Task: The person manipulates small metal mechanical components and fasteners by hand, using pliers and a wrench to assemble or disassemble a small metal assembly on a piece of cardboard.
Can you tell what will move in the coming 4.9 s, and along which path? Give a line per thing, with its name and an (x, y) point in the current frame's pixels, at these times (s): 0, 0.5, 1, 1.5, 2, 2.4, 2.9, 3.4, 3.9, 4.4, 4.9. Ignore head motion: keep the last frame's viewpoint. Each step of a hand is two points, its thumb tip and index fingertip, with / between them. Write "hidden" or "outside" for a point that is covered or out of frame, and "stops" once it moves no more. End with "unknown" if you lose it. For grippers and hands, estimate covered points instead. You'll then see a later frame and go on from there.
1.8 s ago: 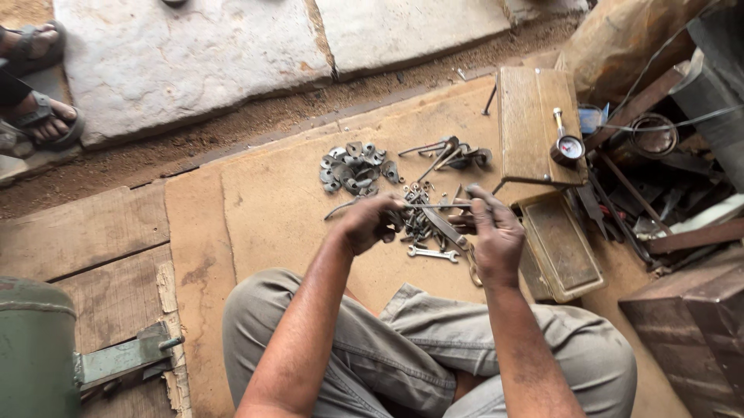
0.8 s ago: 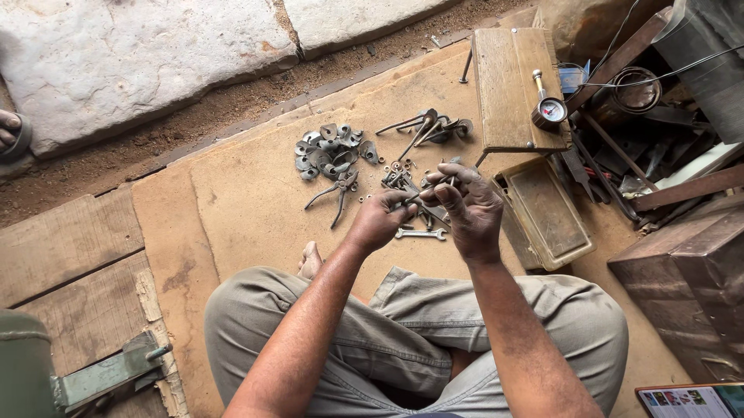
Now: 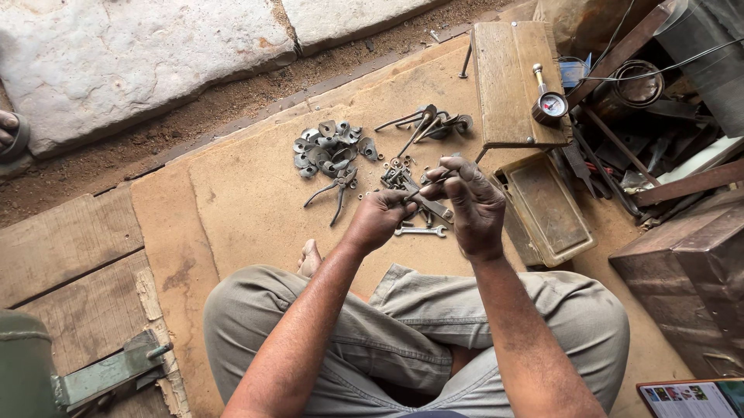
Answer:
right hand: (451, 185)/(444, 162) (447, 187)/(443, 166) (464, 178)/(439, 169) (480, 162)/(446, 173) (471, 157)/(449, 174) (480, 158)/(456, 167) (476, 153)/(454, 178) (468, 159)/(454, 173) (441, 167)/(443, 160) (446, 170)/(454, 148) (463, 170)/(441, 148)

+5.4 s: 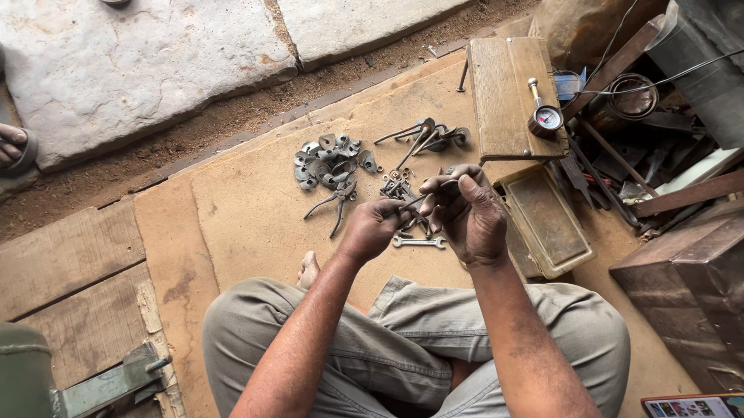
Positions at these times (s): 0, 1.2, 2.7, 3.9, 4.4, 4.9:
right hand: (467, 178)/(452, 176) (440, 184)/(443, 180) (431, 184)/(461, 153) (468, 181)/(447, 184) (469, 173)/(452, 155) (458, 178)/(451, 150)

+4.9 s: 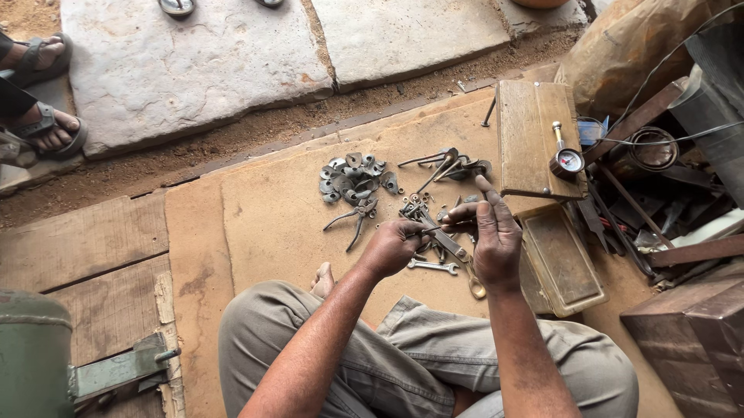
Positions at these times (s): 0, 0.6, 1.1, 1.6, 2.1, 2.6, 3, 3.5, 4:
right hand: (483, 205)/(478, 178) (463, 216)/(462, 198) (484, 208)/(475, 183) (507, 202)/(485, 190) (502, 199)/(480, 189) (488, 211)/(472, 201) (496, 210)/(480, 181) (511, 201)/(480, 204) (465, 213)/(469, 211)

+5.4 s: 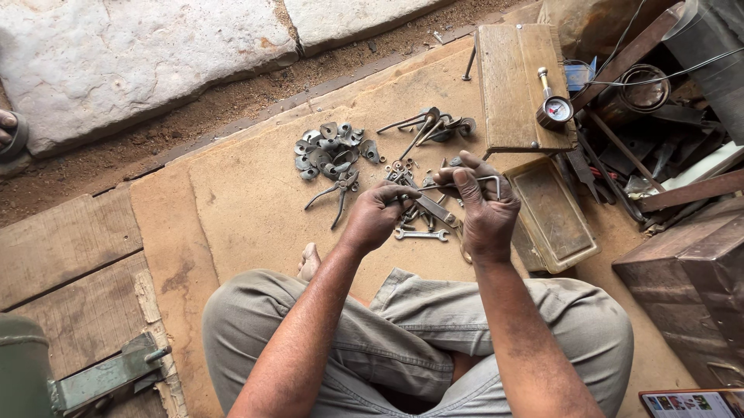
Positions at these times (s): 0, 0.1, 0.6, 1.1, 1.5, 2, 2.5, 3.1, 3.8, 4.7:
thin L-shaped metal rod: (458, 183) (455, 184) (440, 186) hidden hidden hidden (434, 175) (441, 174) (434, 179) (429, 182)
small metal fitting: (409, 194) (409, 194) (375, 189) (378, 186) (375, 192) (378, 192) (378, 189) (395, 193) (393, 193) (388, 199)
left hand: (411, 200)/(419, 195) (410, 199)/(418, 194) (376, 199)/(373, 193) (381, 198)/(377, 192) (380, 201)/(376, 196) (380, 203)/(376, 194) (390, 197)/(381, 191) (399, 197)/(403, 186) (399, 198)/(403, 190) (403, 204)/(402, 195)
right hand: (461, 174)/(464, 155) (457, 175)/(461, 154) (427, 189)/(430, 169) (415, 201)/(407, 181) (412, 196)/(414, 187) (418, 193)/(419, 184) (430, 191)/(424, 187) (432, 181)/(432, 173) (427, 184)/(425, 177) (425, 186)/(427, 182)

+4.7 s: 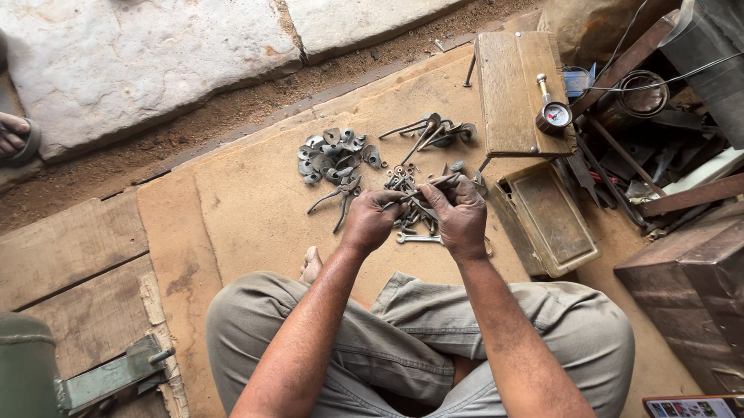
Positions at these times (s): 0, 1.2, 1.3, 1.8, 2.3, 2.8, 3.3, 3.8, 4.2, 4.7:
thin L-shaped metal rod: (432, 186) (443, 181) (442, 180) (444, 183) (442, 181) (446, 185) (447, 181) stops
small metal fitting: (392, 203) (405, 199) (403, 197) (404, 200) (402, 197) (406, 200) stops
right hand: (428, 189)/(431, 185) (442, 183)/(437, 175) (442, 182)/(437, 176) (445, 180)/(445, 178) (446, 180)/(439, 174) (450, 179)/(450, 179) (456, 176)/(451, 171) (456, 176)/(455, 166) (455, 175)/(478, 142) (464, 173)/(474, 147)

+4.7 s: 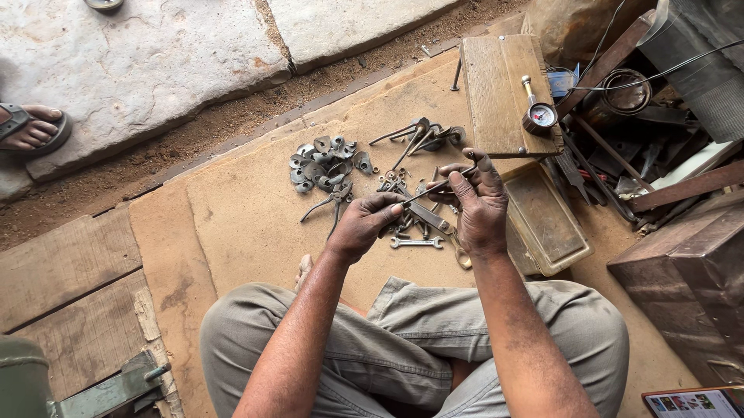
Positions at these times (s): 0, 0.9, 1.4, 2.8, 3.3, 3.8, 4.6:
right hand: (454, 175)/(463, 149) (477, 169)/(468, 151) (496, 163)/(467, 151) (476, 179)/(467, 146) (482, 173)/(469, 140) (497, 163)/(469, 156) (442, 181)/(433, 186)

